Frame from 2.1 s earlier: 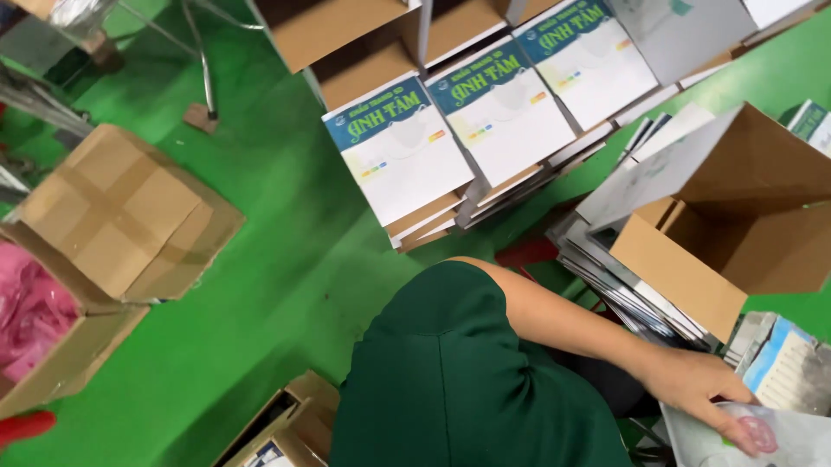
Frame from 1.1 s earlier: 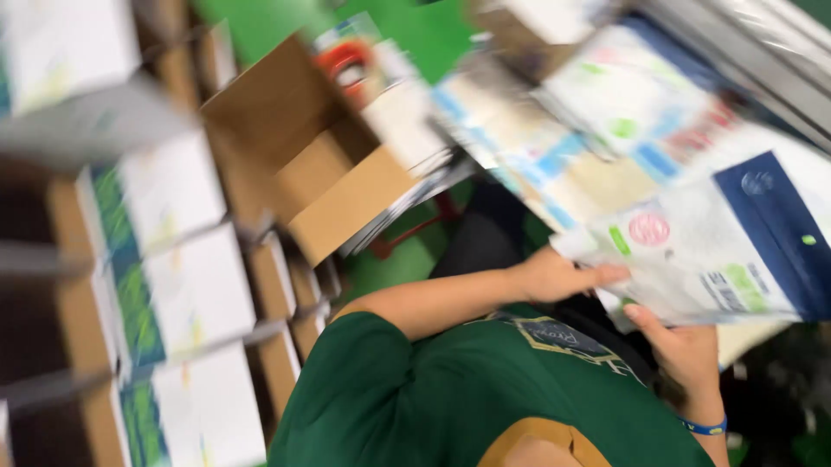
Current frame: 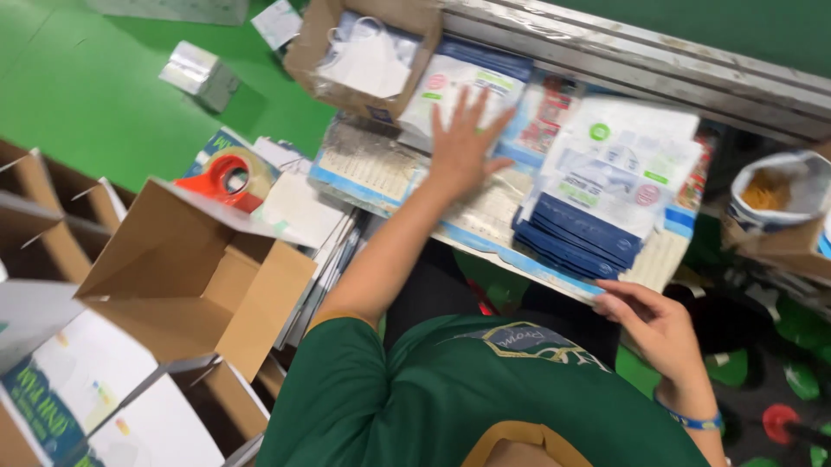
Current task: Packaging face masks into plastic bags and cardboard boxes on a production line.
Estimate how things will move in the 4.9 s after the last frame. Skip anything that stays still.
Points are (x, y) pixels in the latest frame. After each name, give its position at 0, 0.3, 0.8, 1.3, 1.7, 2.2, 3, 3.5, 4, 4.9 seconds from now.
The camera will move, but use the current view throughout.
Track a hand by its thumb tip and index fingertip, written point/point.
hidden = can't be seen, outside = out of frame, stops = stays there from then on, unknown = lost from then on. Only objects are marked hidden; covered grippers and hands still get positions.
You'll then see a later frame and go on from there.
white and navy mask pouch: (465, 93) (438, 100) stops
bundle of white face masks: hidden hidden hidden outside outside outside (503, 191) (450, 193) (467, 195) (529, 303)
left hand: (511, 164)/(516, 112) (489, 192)/(486, 179) (478, 187)/(477, 179) (484, 186)/(486, 182) (491, 186)/(492, 185) outside (479, 206)/(473, 123) (445, 209)/(439, 165) (446, 204)/(438, 158) (526, 282)/(544, 252)
right hand: (611, 302)/(602, 286) (656, 246)/(680, 230) (637, 232)/(657, 211) (789, 59)/outside outside (646, 3)/(658, 1) (514, 208)/(507, 182) (453, 216)/(458, 196) (462, 207)/(462, 194) (582, 239)/(585, 229)

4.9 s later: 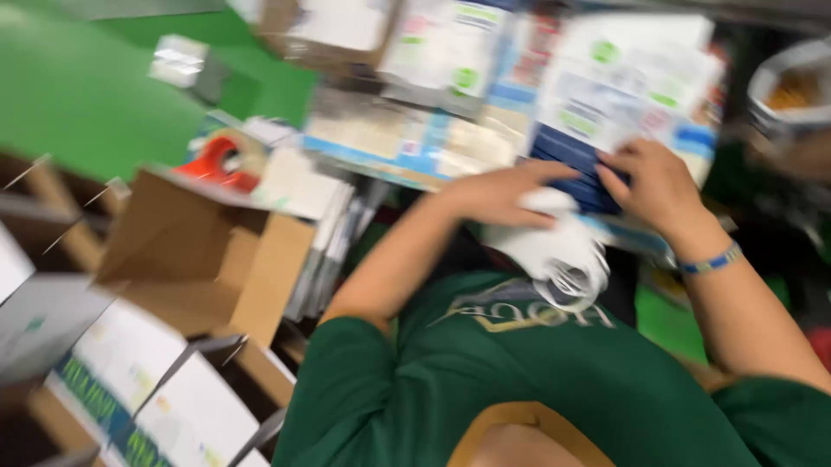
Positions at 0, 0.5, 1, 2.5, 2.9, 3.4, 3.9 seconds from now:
bundle of white face masks: (552, 246) (551, 214) (582, 157) (534, 164) (569, 168) hidden hidden
white and navy mask pouch: (610, 123) (591, 83) (618, 70) (595, 123) (585, 172) (583, 263) (535, 254)
left hand: (547, 226)/(563, 191) (568, 211)/(577, 183) (565, 152)/(575, 144) (538, 150)/(533, 136) (543, 186)/(565, 182) (557, 258)/(555, 258) (526, 233)/(512, 214)
right hand: (605, 172)/(608, 160) (591, 136)/(598, 112) (629, 104)/(618, 92) (532, 166)/(540, 131) (547, 200)/(545, 163) (554, 251)/(550, 229) (557, 211)/(555, 206)

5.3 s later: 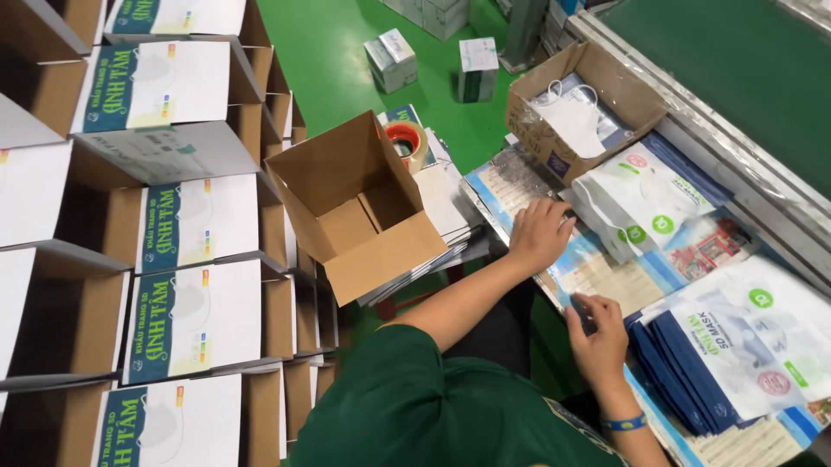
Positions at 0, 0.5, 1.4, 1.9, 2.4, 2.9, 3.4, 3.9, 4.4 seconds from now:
left hand: (572, 223)/(567, 207) (567, 225)/(565, 215) (566, 225)/(566, 222) (569, 223)/(566, 220) (573, 227)/(566, 227) (570, 224)/(571, 222) (573, 223)/(558, 239) (571, 223)/(555, 238) (578, 224)/(576, 231)

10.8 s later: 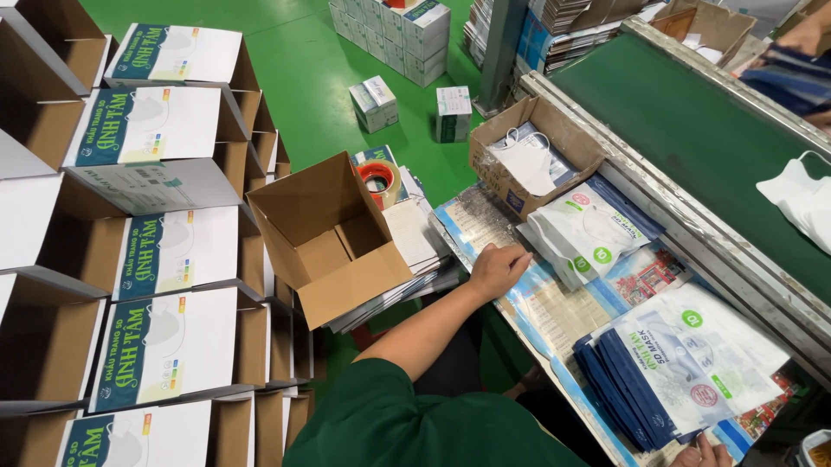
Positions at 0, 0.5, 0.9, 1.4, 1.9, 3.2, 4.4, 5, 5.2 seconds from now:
bundle of white face masks: (802, 201) (802, 201) (802, 201) (802, 201) (825, 234) (572, 314) (590, 429) (643, 405) (656, 369)
white and navy mask pouch: (673, 363) (673, 363) (673, 363) (673, 363) (673, 363) (673, 363) (673, 363) (723, 343) (735, 357)
left hand: (531, 257)/(521, 265) (538, 260)/(523, 267) (546, 262)/(528, 271) (549, 252)/(549, 255) (811, 187)/(786, 173) (552, 314)/(566, 282) (609, 430)/(622, 409) (632, 397)/(652, 376) (657, 366)/(680, 356)

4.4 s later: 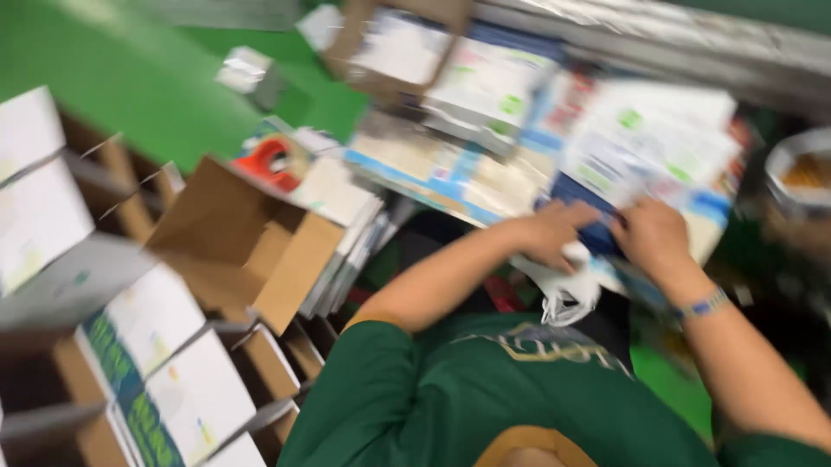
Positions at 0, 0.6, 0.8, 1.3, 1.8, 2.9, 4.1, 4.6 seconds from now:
bundle of white face masks: (561, 279) (593, 235) (584, 200) (549, 201) (579, 200) hidden hidden hidden
white and navy mask pouch: (630, 162) (632, 141) (646, 149) (593, 170) (602, 205) (553, 138) hidden hidden
stack of filled mask pouches: (490, 91) (490, 91) (490, 91) (490, 91) (490, 91) hidden (488, 154) (231, 238)
left hand: (568, 275)/(576, 249) (571, 238)/(586, 207) (570, 201)/(591, 179) (551, 180)/(551, 173) (552, 213)/(567, 206) (546, 104)/(519, 51) (479, 204)/(449, 147) (200, 263)/(189, 222)
right hand: (612, 220)/(623, 221) (618, 173)/(604, 164) (622, 183)/(612, 174) (566, 200)/(570, 165) (557, 236)/(560, 211) (612, 93)/(611, 131) (505, 198)/(502, 158) (466, 282)/(432, 237)

